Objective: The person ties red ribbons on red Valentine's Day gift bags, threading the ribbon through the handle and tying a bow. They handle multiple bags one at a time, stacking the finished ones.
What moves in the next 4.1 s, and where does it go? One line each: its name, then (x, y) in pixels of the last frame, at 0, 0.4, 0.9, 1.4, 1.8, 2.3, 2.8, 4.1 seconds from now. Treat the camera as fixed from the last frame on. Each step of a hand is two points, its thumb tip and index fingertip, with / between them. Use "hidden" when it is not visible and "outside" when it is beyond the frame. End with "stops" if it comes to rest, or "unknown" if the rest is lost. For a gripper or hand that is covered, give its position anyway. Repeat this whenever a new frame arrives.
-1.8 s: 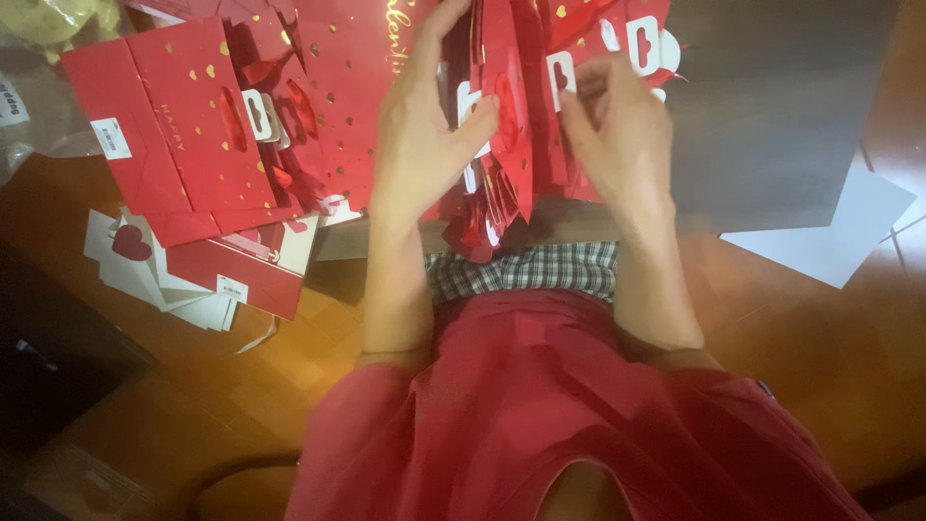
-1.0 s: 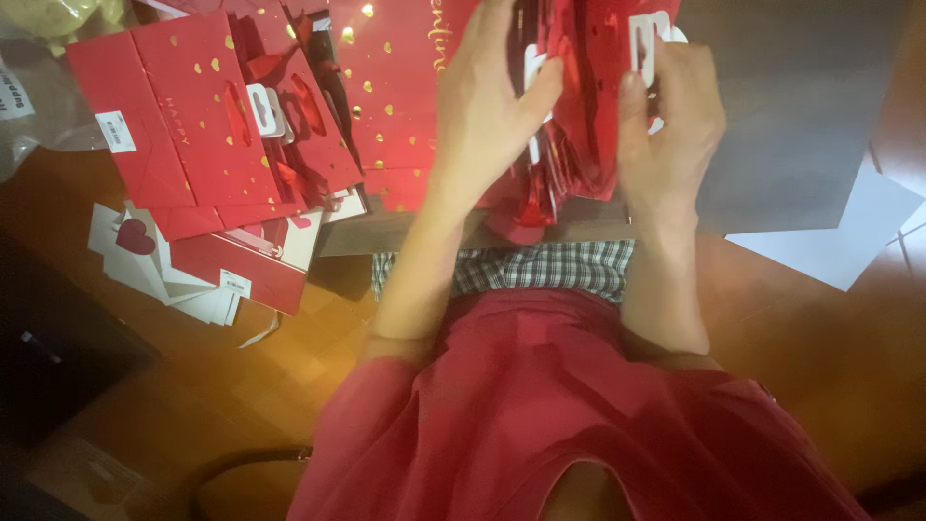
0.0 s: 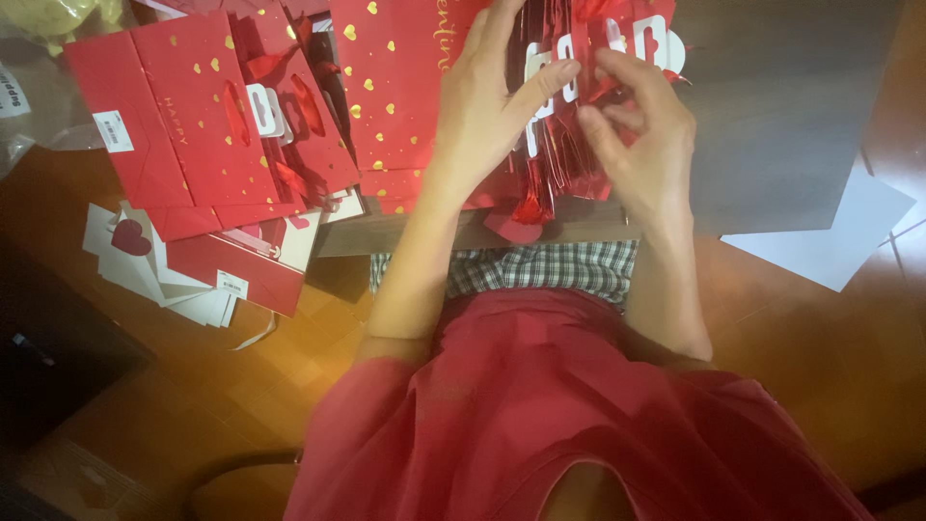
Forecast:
bunch of red Valentine gift bags: (532, 109) (534, 113) (526, 117) (521, 113) (506, 116) (513, 116) (520, 116) (520, 125)
red gift bag with ribbon handles: (570, 98) (595, 94) (572, 96) (590, 95) (607, 88) (557, 95) (561, 95) (562, 104)
left hand: (574, 65)/outside (561, 62)/outside (560, 79)/(541, 62) (536, 82)/(526, 70) (514, 79)/(512, 71) (519, 39)/(513, 72) (549, 69)/(530, 5) (542, 86)/(533, 44)
right hand: (585, 115)/(605, 53) (618, 90)/(619, 55) (586, 112)/(591, 69) (625, 98)/(633, 43) (661, 90)/(711, 13) (590, 116)/(589, 71) (593, 108)/(587, 79) (582, 54)/(585, 34)

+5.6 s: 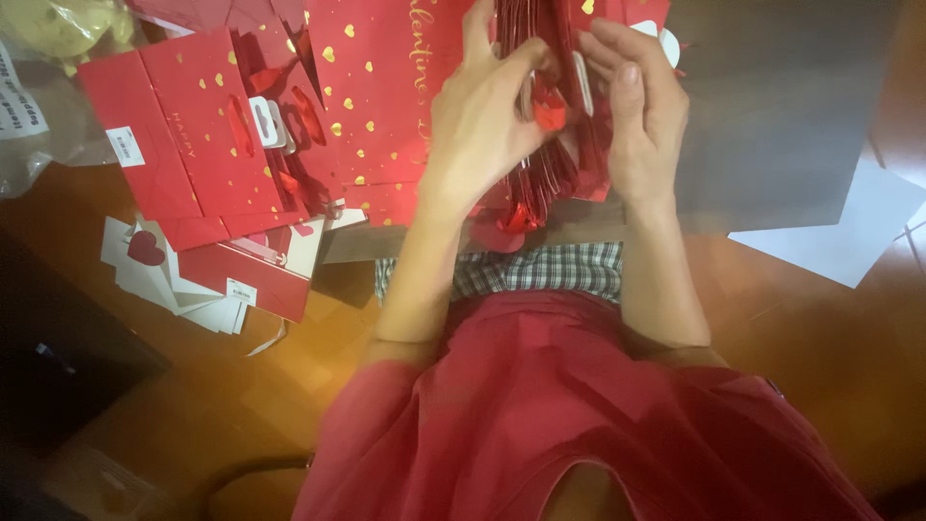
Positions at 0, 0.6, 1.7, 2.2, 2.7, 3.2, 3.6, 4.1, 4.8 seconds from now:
red gift bag with ribbon handles: (579, 98) (570, 90) (590, 85) (604, 83) (583, 92) (570, 93) (566, 89) (585, 91) (578, 90)
left hand: (553, 118)/(541, 73) (540, 100)/(527, 93) (544, 100)/(531, 90) (566, 99)/(552, 86) (563, 109)/(558, 72) (551, 115)/(540, 76) (532, 98)/(537, 65) (541, 79)/(545, 89) (568, 119)/(548, 57)
right hand: (630, 69)/(603, 30) (586, 87)/(588, 25) (640, 94)/(634, 85) (676, 84)/(672, 70) (599, 104)/(602, 77) (592, 91)/(590, 66) (576, 119)/(590, 57) (612, 101)/(612, 77) (598, 98)/(598, 92)

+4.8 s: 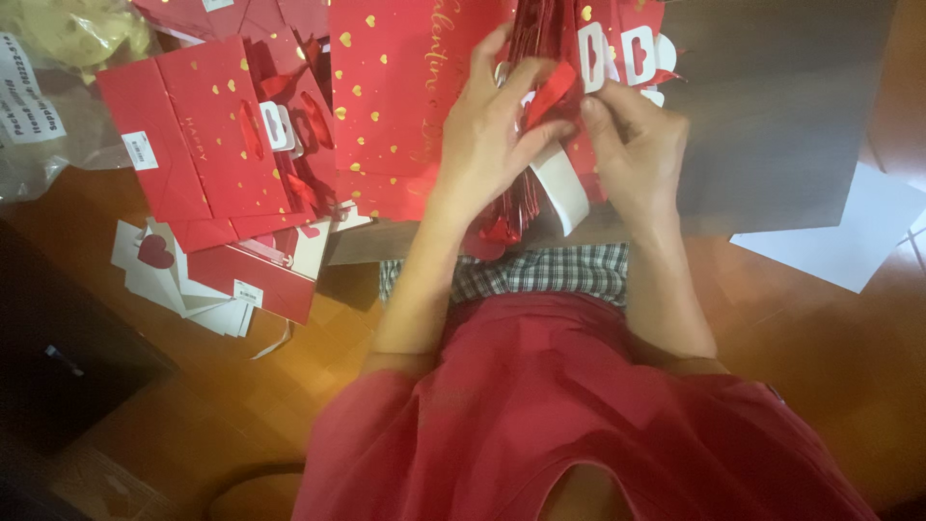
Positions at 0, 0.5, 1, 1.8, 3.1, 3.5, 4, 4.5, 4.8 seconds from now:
bunch of red Valentine gift bags: (521, 123) (516, 124) (515, 125) (502, 127) (501, 122) (446, 117) (434, 116) (429, 116) (427, 118)
red gift bag with ribbon handles: (573, 98) (560, 95) (558, 97) (544, 99) (532, 108) (516, 104) hidden hidden hidden
red gift bag with white bow: (615, 72) (615, 72) (615, 72) (615, 72) (615, 72) (615, 72) (562, 93) (575, 79) (574, 84)
left hand: (564, 127)/(543, 67) (540, 124)/(528, 87) (546, 123)/(528, 94) (533, 119)/(529, 71) (542, 84)/(509, 36) (530, 85)/outside (522, 82)/(526, 45) (549, 68)/(524, 52) (531, 85)/(518, 40)
right hand: (592, 106)/(593, 101) (575, 124)/(574, 94) (576, 116)/(579, 103) (567, 116)/(572, 109) (545, 156)/(544, 114) (505, 179)/(502, 148) (596, 131)/(614, 77) (559, 148)/(565, 109) (566, 145)/(556, 125)

